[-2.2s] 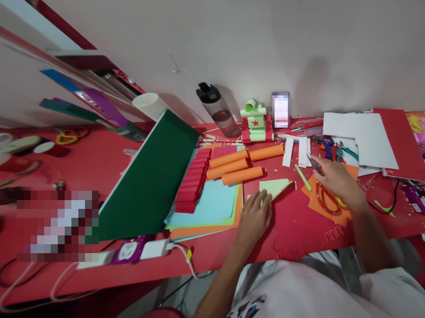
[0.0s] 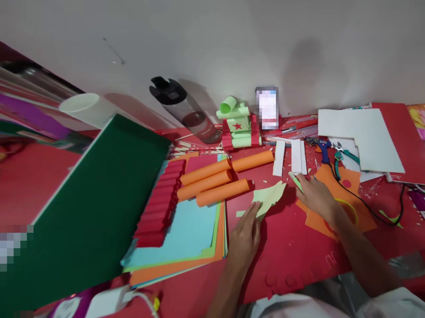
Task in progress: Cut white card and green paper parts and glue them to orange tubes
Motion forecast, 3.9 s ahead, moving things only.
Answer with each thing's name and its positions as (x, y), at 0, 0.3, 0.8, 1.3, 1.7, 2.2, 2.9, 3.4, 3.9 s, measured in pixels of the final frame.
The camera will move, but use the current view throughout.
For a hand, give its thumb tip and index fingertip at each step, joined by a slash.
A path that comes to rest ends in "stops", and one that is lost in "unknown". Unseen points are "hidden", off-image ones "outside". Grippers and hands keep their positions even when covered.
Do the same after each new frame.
light green pen: (297, 182) (304, 174) (303, 176) (303, 177) (296, 172) (297, 172) hidden hidden (285, 202)
light green paper sheet: (270, 198) (275, 202) (277, 204) (276, 208) stops
orange paper tube: (253, 161) (253, 161) (253, 161) (253, 161) (253, 161) (261, 155) (260, 182) (262, 193) (258, 196)
left hand: (256, 220)/(261, 202) (261, 221)/(268, 203) (273, 223)/(275, 204) (272, 224)/(275, 205) (248, 177)/(249, 154) (258, 162)/(263, 145) (263, 199)/(269, 184) (261, 209)/(274, 196) (255, 210)/(271, 193)
right hand: (298, 187)/(297, 178) (298, 175)/(296, 169) (292, 182)/(293, 181) (293, 181)/(299, 174) (300, 182)/(287, 180) (299, 184)/(287, 183) (289, 183)/(281, 185) (284, 193)/(279, 199) (287, 198)/(278, 195)

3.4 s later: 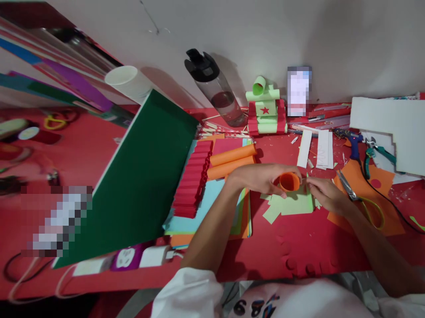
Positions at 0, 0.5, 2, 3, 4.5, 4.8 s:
light green pen: hidden (311, 195) (309, 185) (308, 184) (310, 179) (309, 179)
orange paper tube: (289, 183) (286, 185) (288, 189) (274, 161) (279, 140) (279, 140)
left hand: (288, 198)/(301, 187) (284, 199)/(300, 184) (293, 195)/(297, 193) (270, 162)/(272, 157) (299, 211)/(299, 200) (294, 207)/(298, 200)
right hand: (308, 185)/(301, 190) (310, 190)/(302, 187) (294, 187)/(295, 188) (297, 187)/(297, 188) (301, 179)/(300, 177) (301, 179)/(298, 178)

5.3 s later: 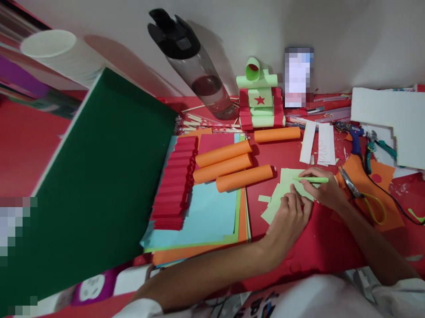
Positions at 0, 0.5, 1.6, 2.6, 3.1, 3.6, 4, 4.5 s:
light green pen: (313, 179) (310, 182) (304, 182) (305, 181) (303, 177) stops
right hand: (303, 180)/(300, 179) (300, 184)/(297, 184) (299, 185)/(292, 184) (299, 182)/(292, 179) (299, 180)/(291, 175) stops

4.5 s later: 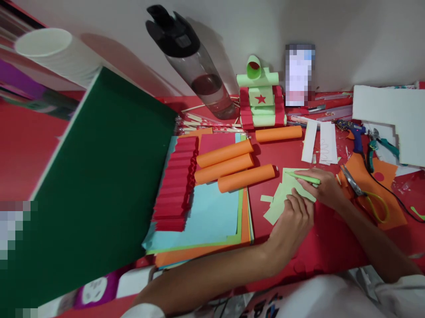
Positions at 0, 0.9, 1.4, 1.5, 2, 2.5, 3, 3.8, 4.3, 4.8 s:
light green pen: (304, 178) (311, 175) (314, 176) (313, 176) (322, 159) (328, 156) (319, 168) (310, 173) (306, 176) (284, 142)
light green paper sheet: (296, 185) (296, 185) (296, 185) (296, 185) (296, 185) (296, 185) (303, 188) (315, 195) stops
left hand: (300, 209)/(301, 196) (300, 209)/(300, 196) (299, 208)/(300, 197) (299, 207)/(300, 197) (298, 211)/(300, 198) (297, 209)/(297, 201) (295, 183)/(299, 181) (291, 168)/(289, 167) (293, 177)/(291, 181) (276, 158)/(277, 149)
right hand: (300, 179)/(292, 175) (305, 177)/(301, 175) (308, 177)/(305, 176) (307, 179)/(305, 178) (316, 165)/(310, 158) (314, 168)/(319, 164) (309, 179)/(312, 177) (314, 176)/(308, 172) (310, 179)/(302, 176) (329, 163)/(323, 157)

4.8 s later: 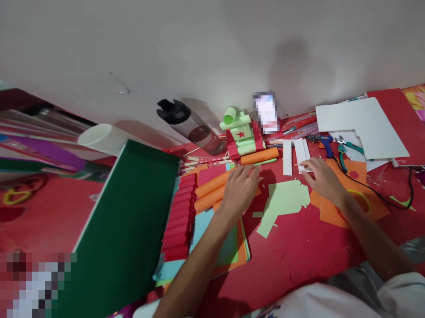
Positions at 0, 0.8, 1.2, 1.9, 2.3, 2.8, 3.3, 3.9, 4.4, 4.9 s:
scissors with red and yellow handles: (345, 195) (338, 195) (338, 194) (343, 191) (318, 178) (274, 162) (261, 150) (266, 153) stops
light green paper sheet: (289, 197) (294, 193) (278, 153) (258, 146) (248, 113) (225, 119) (218, 122) (221, 122) (221, 124) (221, 125)
left hand: (259, 177)/(260, 169) (272, 191)/(272, 192) (260, 168)/(256, 168) (261, 161)/(257, 157) (262, 132)/(257, 131) (252, 132)/(247, 133) (249, 134)/(246, 135) (251, 134)/(248, 134) (252, 135)/(251, 138) (252, 135)/(250, 138)
right hand: (304, 170)/(299, 167) (339, 200)/(334, 188) (342, 200)/(335, 189) (345, 194)/(339, 188) (313, 192)/(308, 175) (269, 172)/(266, 160) (260, 156)/(257, 153) (265, 158)/(263, 155) (264, 159)/(262, 156) (263, 162)/(263, 155)

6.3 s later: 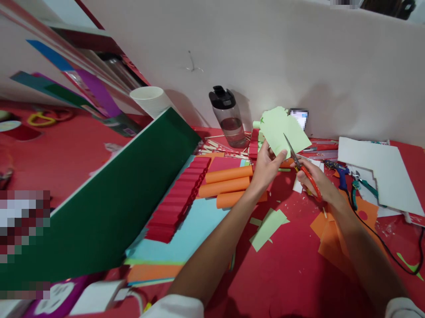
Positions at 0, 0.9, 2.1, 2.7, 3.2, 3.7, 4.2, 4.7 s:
light green paper sheet: (284, 133) (290, 136) (293, 132) (289, 127) (296, 134) (297, 137) (297, 133) (294, 135)
left hand: (290, 149)/(283, 141) (292, 154)/(281, 140) (283, 143)/(275, 136) (287, 142)/(279, 146) (288, 149)/(279, 140) (290, 153)/(280, 140) (288, 147)/(280, 144) (286, 146)/(283, 154)

